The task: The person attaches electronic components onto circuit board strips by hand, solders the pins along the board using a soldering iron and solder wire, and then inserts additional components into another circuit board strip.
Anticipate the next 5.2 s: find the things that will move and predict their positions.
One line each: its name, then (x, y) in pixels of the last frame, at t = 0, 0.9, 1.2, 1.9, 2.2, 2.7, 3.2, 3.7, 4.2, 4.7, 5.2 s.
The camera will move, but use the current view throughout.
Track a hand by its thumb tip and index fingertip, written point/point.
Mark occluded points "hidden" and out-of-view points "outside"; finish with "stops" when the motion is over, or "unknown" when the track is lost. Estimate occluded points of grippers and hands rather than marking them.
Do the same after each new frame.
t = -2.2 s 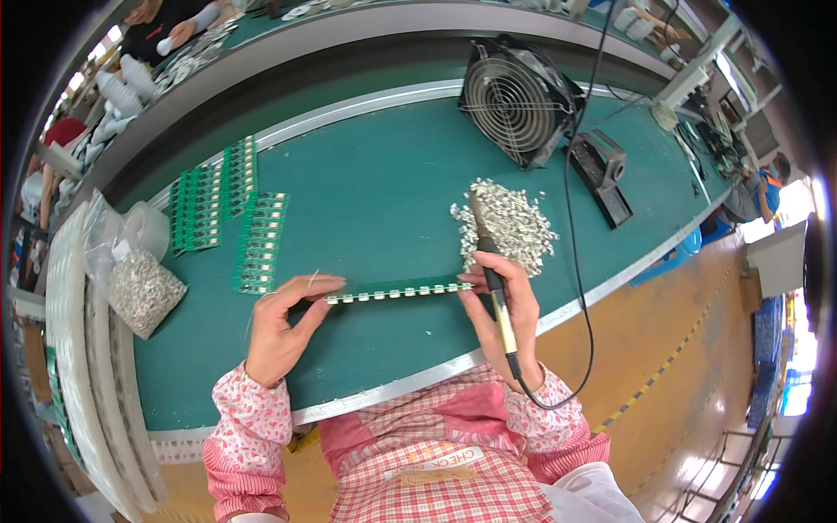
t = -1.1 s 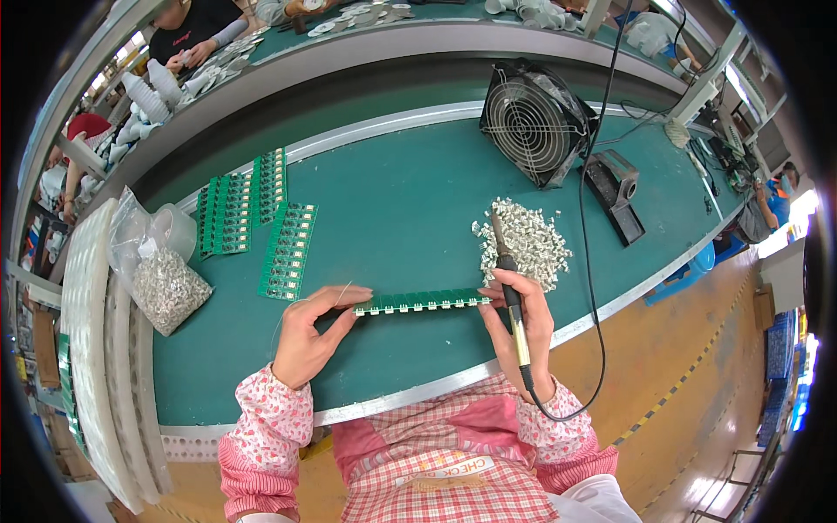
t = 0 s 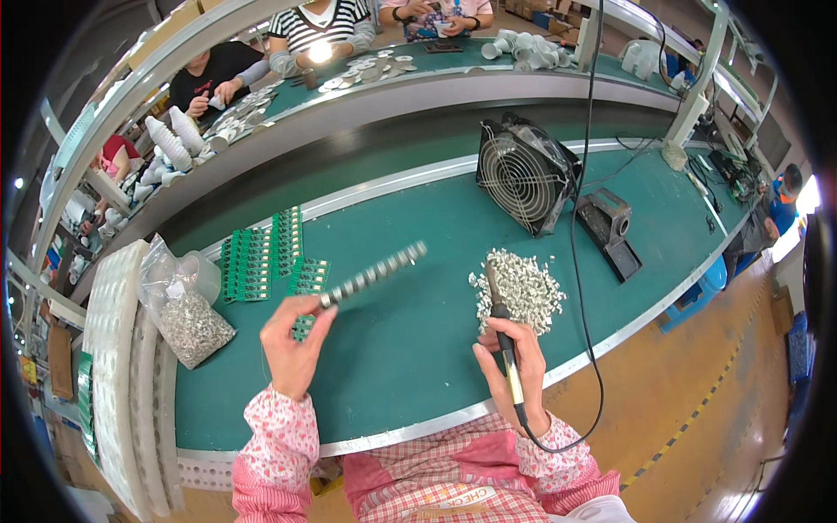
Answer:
green circuit board strip: (373, 275) (374, 240) stops
green circuit board strip: (307, 281) (298, 297) (311, 319) (336, 311) (410, 335) (401, 400) (404, 395) (400, 390) (387, 347) (379, 357) (384, 353)
soldering iron: (505, 346) (649, 307) (666, 261) (647, 245) (637, 239) stops
thin solder wire: (265, 353) (244, 318) (254, 319) (274, 317) (329, 335) (340, 378) (345, 340) (372, 318) (362, 294) (360, 302) (368, 296)
left hand: (328, 316)/(321, 301) (305, 309)/(274, 290) (321, 333)/(291, 301) (344, 329)/(334, 310) (410, 358)/(399, 341) (392, 390)/(384, 379) (397, 384)/(373, 349) (395, 371)/(384, 341) (381, 324)/(382, 306) (378, 330)/(380, 319) (393, 326)/(387, 313)
right hand: (481, 350)/(493, 322) (642, 290)/(639, 279) (668, 251)/(661, 250) (646, 240)/(636, 237) (465, 324)/(466, 298) (392, 381)/(408, 372) (479, 297)/(484, 276) (478, 283)/(480, 276) (480, 277)/(481, 265) (444, 308)/(445, 296) (411, 302)/(413, 305)

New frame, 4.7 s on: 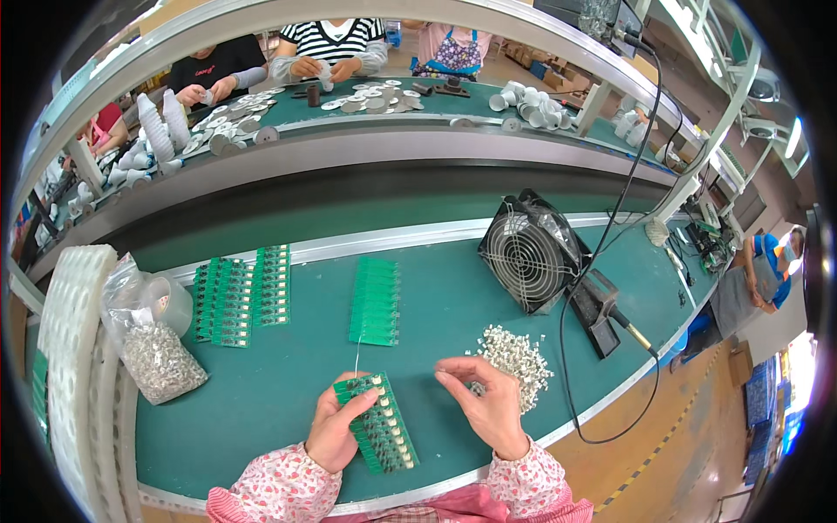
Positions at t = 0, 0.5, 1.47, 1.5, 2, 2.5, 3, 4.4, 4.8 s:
green circuit board strip: (377, 422) (383, 419) (382, 428) (383, 429) (370, 416) (373, 415) (374, 415) (377, 401) (380, 410)
thin solder wire: (357, 362) (367, 357) (371, 361) (372, 360) (355, 356) (364, 353) (366, 355) (374, 345) (376, 349)
left hand: (377, 394)/(377, 381) (393, 392)/(385, 376) (403, 408)/(387, 383) (404, 410)/(387, 383) (389, 398)/(378, 377) (392, 396)/(387, 382) (394, 399)/(386, 384) (397, 396)/(392, 383) (401, 404)/(396, 388)
right hand: (445, 377)/(447, 365) (417, 372)/(415, 373) (406, 379)/(410, 378) (406, 378)/(410, 377) (475, 355)/(482, 341) (449, 368)/(455, 362) (403, 383)/(399, 384) (446, 362)/(447, 357) (433, 379)/(430, 372)

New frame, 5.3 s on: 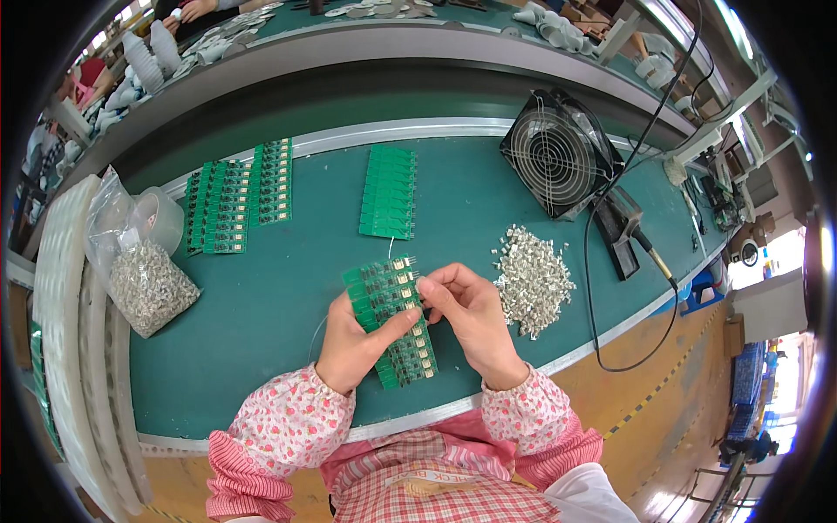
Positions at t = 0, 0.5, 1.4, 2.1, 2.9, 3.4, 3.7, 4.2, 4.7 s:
green circuit board strip: (390, 323) (394, 327) (384, 302) (387, 305) (388, 314) (383, 300) (371, 304) (382, 294) (380, 298)
thin solder wire: (390, 250) (395, 254) (314, 331) (316, 332) (322, 328) (319, 330) (319, 328) (319, 325) (316, 332)
left hand: (415, 312)/(410, 291) (419, 319)/(413, 293) (410, 305)/(401, 281) (411, 307)/(401, 282) (418, 318)/(405, 288) (409, 307)/(393, 280) (392, 313)/(374, 281) (407, 306)/(392, 279) (406, 307)/(394, 284)
right hand: (424, 284)/(423, 290) (424, 290)/(427, 292) (468, 271)/(465, 259) (422, 288)/(419, 289) (422, 291)/(421, 292) (503, 269)/(509, 253) (489, 262)/(497, 256) (500, 262)/(496, 253) (429, 288)/(430, 283)

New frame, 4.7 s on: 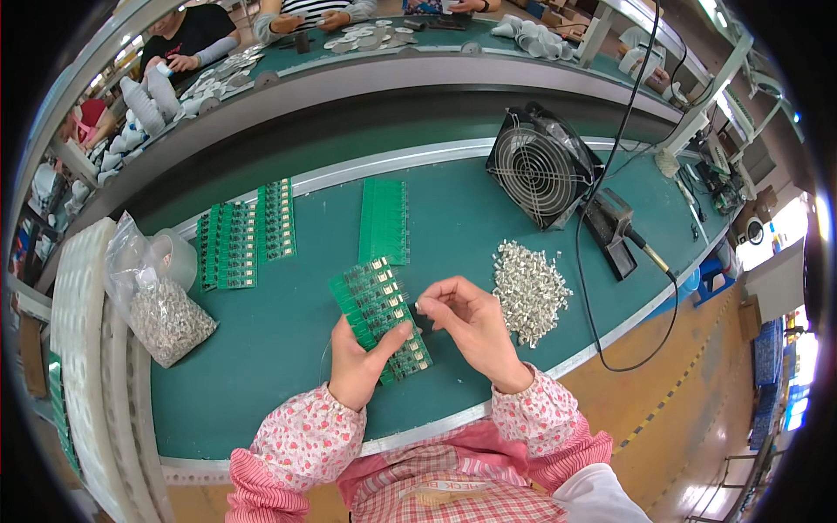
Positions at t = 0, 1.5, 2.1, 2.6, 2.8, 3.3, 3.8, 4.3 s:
green circuit board strip: (381, 320) (382, 323) (397, 306) (373, 300) (367, 293) (365, 303) (372, 307) (373, 307)
left hand: (405, 326)/(393, 307) (407, 329)/(394, 311) (424, 342)/(407, 311) (384, 327)/(364, 286) (384, 315)/(364, 280) (383, 320)/(367, 290) (395, 326)/(378, 297) (402, 330)/(387, 304)
right hand: (426, 308)/(427, 303) (416, 311)/(415, 314) (431, 308)/(434, 302) (469, 291)/(482, 283) (470, 281)/(486, 271) (458, 286)/(458, 274) (433, 298)/(433, 291) (419, 313)/(418, 309)

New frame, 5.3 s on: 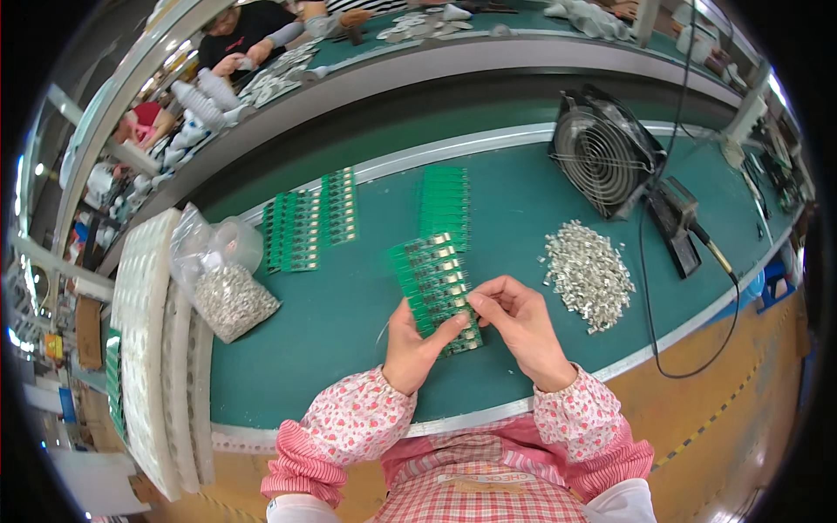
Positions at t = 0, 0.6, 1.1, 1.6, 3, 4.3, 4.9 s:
green circuit board strip: (435, 294) (441, 298) (450, 300) (446, 290) hidden (446, 292) (446, 279)
left hand: (463, 317)/(451, 292) (470, 323)/(455, 297) (478, 327)/(465, 297) (473, 315)/(464, 292) unknown
right hand: (475, 298)/(473, 299) (478, 304)/(475, 304) (486, 308)/(488, 306) (556, 266)/(565, 252) (498, 310)/(496, 301) (486, 305)/(489, 308) (535, 291)/(544, 277)

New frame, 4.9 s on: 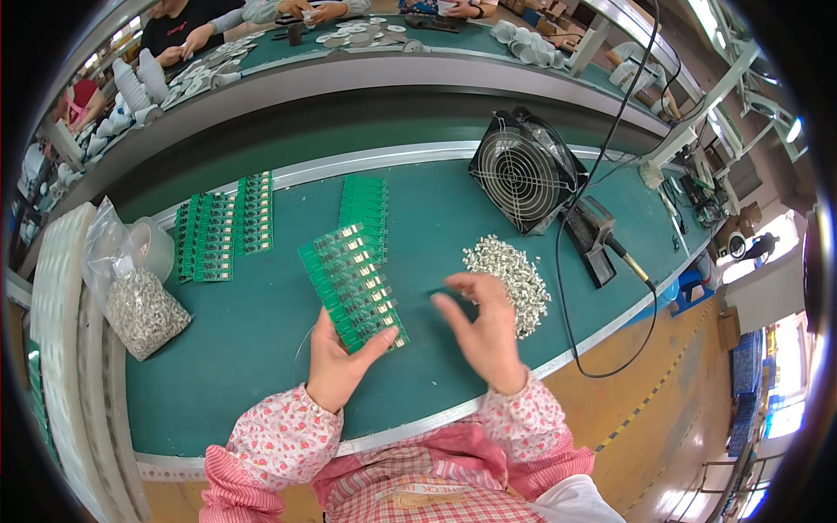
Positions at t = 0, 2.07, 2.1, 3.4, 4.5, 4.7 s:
right hand: (445, 299)/(454, 285) (404, 315)/(402, 319) (404, 316)/(402, 320) (448, 292)/(442, 286) (404, 319)/(403, 319) (405, 322)/(405, 323)

